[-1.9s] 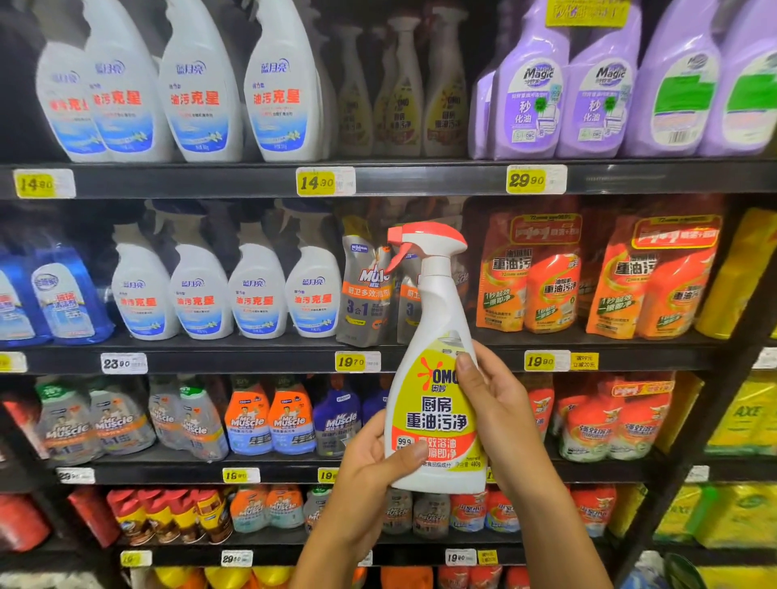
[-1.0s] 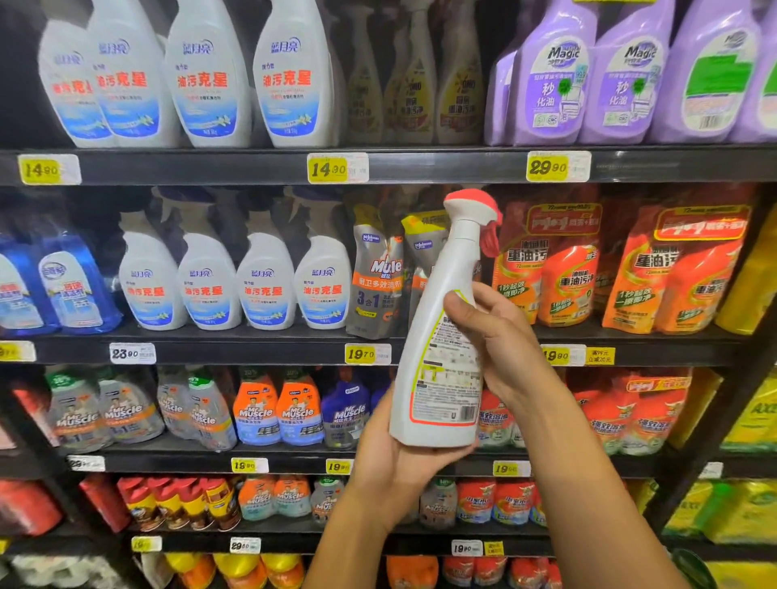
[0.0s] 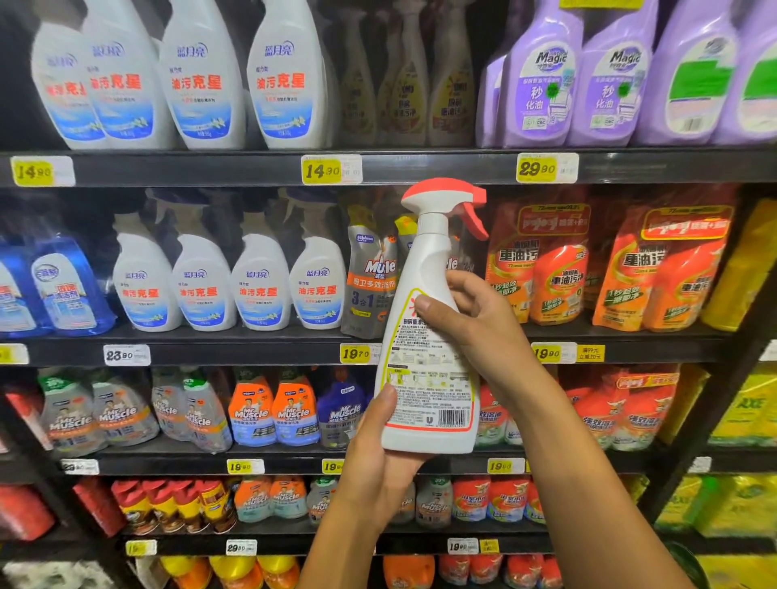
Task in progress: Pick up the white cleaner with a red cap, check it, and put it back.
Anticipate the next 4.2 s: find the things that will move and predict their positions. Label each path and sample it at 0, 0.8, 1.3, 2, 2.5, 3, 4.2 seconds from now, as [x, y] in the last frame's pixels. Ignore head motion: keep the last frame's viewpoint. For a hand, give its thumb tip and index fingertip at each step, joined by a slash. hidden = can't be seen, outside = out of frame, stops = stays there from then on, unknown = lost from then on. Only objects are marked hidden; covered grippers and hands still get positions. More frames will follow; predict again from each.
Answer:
white spray bottle with red cap: [430, 325] [423, 307] [422, 310] [392, 330] [426, 288] [426, 269] [447, 168]
left hand: [399, 390]/[420, 369] [420, 399]/[406, 368] [435, 415]/[397, 374] [377, 337]/[386, 323] [417, 392]/[407, 337] [408, 346]/[405, 317] [425, 167]/[439, 153]
right hand: [418, 301]/[424, 281] [443, 263]/[416, 252] [422, 296]/[414, 264] [397, 362]/[392, 305] [434, 284]/[430, 244] [436, 246]/[424, 227] [454, 109]/[432, 99]

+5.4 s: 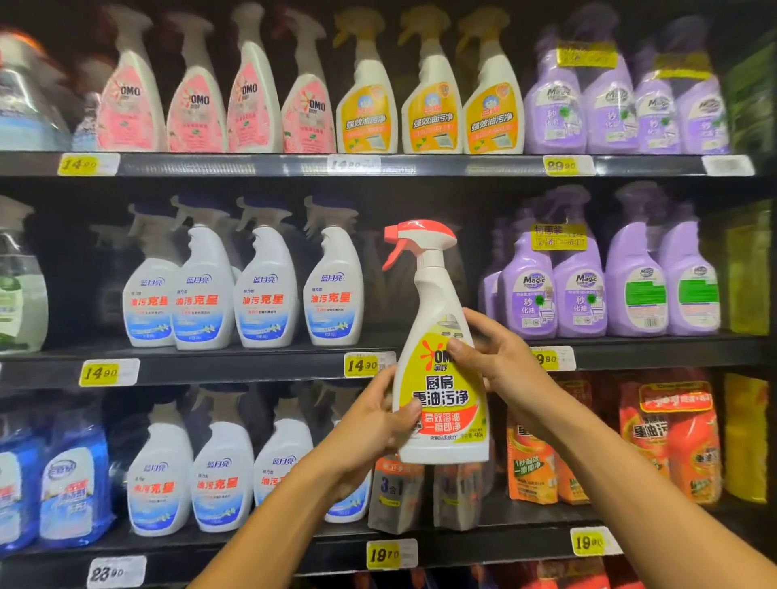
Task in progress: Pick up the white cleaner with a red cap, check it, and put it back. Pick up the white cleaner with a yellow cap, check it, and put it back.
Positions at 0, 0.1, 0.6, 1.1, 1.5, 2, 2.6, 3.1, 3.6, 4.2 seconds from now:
white spray bottle with red cap: [439, 346] [443, 327] [455, 274] [457, 274] [462, 274] [469, 275] [473, 275] stops
left hand: [425, 403]/[423, 368] [428, 371]/[427, 348] [446, 296]/[441, 288] [446, 310]/[443, 289] [449, 315]/[445, 298] [452, 316]/[454, 296] [459, 308]/[449, 294] [432, 238]/[433, 226] [415, 131]/[426, 115] [392, 129]/[402, 115]
right hand: [447, 344]/[441, 314] [449, 314]/[446, 302] [460, 258]/[454, 261] [464, 270]/[462, 258] [469, 269]/[470, 251] [473, 265]/[474, 241] [479, 259]/[481, 238] [531, 199]/[530, 183] [507, 82]/[515, 51] [485, 88]/[508, 73]

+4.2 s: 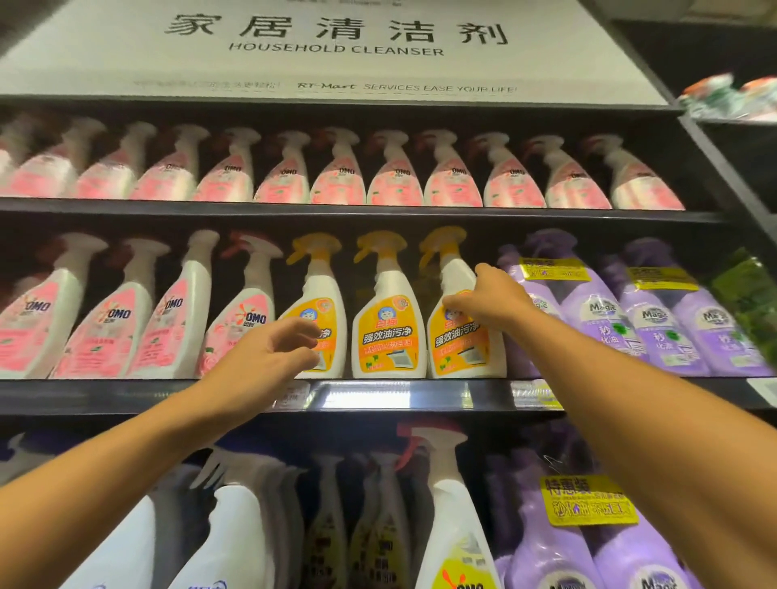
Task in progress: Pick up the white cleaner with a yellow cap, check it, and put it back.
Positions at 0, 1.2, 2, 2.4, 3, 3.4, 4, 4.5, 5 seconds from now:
white spray bottle with yellow cap: [461, 311] [440, 364] [309, 559] outside hidden hidden hidden hidden hidden
left hand: [318, 353]/[329, 338] [420, 427]/[425, 411] outside unknown
right hand: [446, 301]/[471, 287] [436, 341]/[442, 329] [357, 526]/[331, 541] outside unknown

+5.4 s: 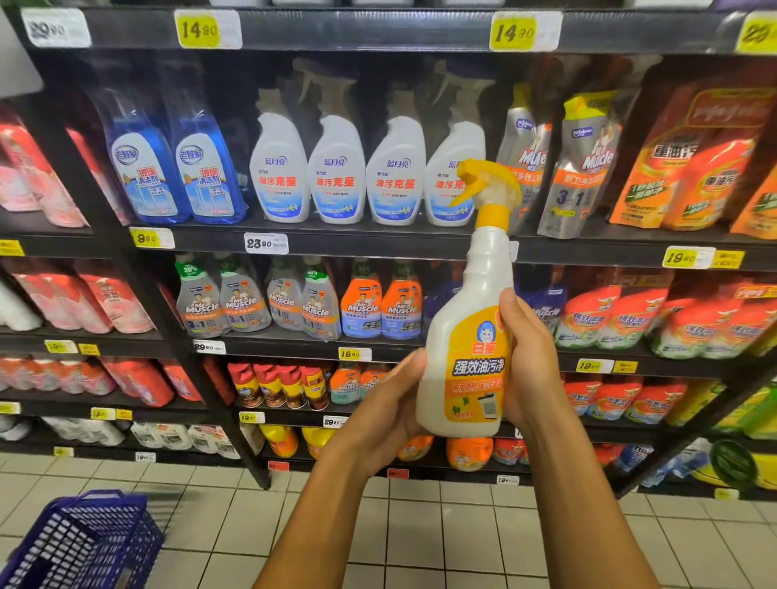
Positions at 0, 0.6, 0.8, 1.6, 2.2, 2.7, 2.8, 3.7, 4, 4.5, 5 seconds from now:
white spray bottle with yellow cap: [474, 313] [470, 319] [475, 325] [463, 316] [488, 317] [512, 299] [523, 302] [532, 303] [525, 307] [514, 292] [485, 295]
left hand: [436, 349]/[458, 345] [481, 383]/[486, 364] [482, 395]/[481, 370] [460, 394]/[440, 360] [460, 376]/[475, 353] [479, 357]/[522, 364] [470, 334]/[515, 341] [469, 321]/[497, 297] [455, 308]/[485, 293] [475, 340]/[480, 311] [458, 338]/[464, 323]
right hand: [499, 294]/[478, 298] [466, 301]/[453, 283] [466, 311]/[457, 295] [477, 296]/[462, 284] [516, 282]/[491, 272] [554, 263]/[524, 262] [560, 268]/[537, 261] [526, 321]/[531, 275] [528, 313]/[525, 271] [533, 294]/[544, 247] [526, 315]/[504, 297]

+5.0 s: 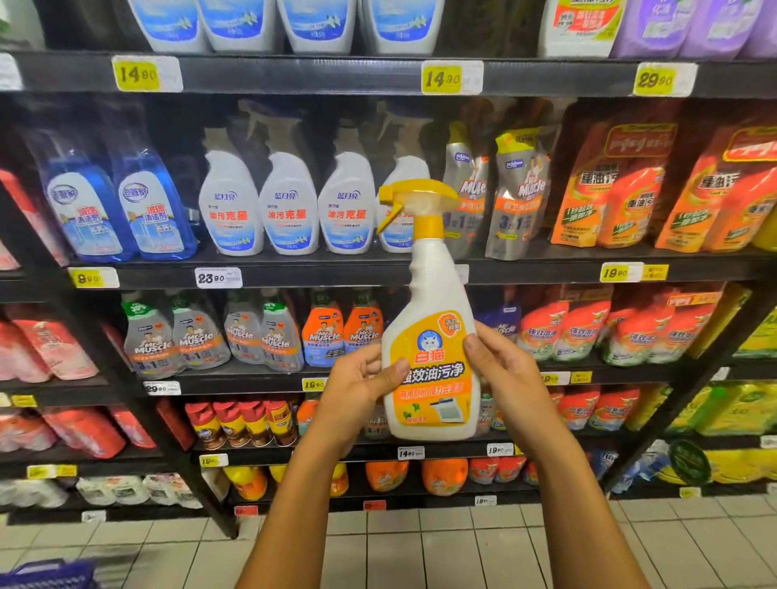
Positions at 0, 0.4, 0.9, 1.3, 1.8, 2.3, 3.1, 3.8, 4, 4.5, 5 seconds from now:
white spray bottle with yellow cap: [430, 322] [430, 320] [442, 328] [440, 327] [447, 327] [460, 329] [454, 342] [440, 330] [442, 329] [447, 315] [449, 272]
left hand: [405, 366]/[413, 350] [407, 355]/[396, 333] [420, 373]/[442, 358] [423, 367]/[440, 369] [408, 343]/[447, 351] [423, 354]/[452, 362] [414, 320]/[442, 324] [413, 349]/[425, 327] [413, 356]/[423, 329] [402, 354]/[418, 341] [411, 347]/[426, 334]
right hand: [467, 339]/[448, 323] [457, 348]/[447, 323] [458, 341]/[438, 316] [448, 344]/[446, 313] [434, 352]/[467, 318] [462, 343]/[477, 314] [476, 310]/[458, 319] [455, 341]/[456, 315] [455, 352]/[461, 316] [463, 340]/[467, 304] [472, 256]/[443, 251]

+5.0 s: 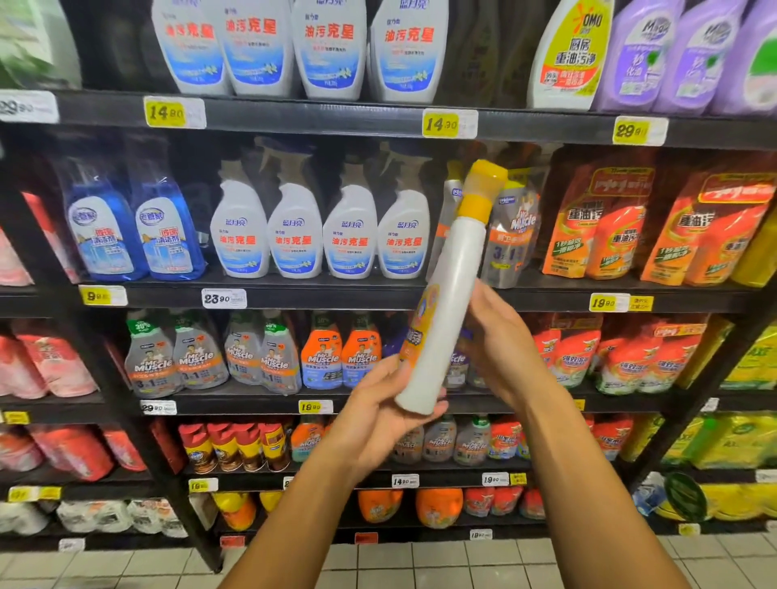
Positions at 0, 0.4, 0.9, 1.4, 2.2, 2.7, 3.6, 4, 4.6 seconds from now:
white spray bottle with yellow cap: [446, 298] [435, 284] [394, 277] [377, 229] outside outside outside outside outside
left hand: [409, 367]/[424, 355] [428, 376]/[364, 324] [377, 369]/[377, 339] [355, 316]/[361, 287] outside outside outside outside outside
right hand: [466, 284]/[440, 278] [433, 293]/[430, 273] [392, 291]/[387, 265] [389, 265]/[396, 244] outside outside outside outside outside

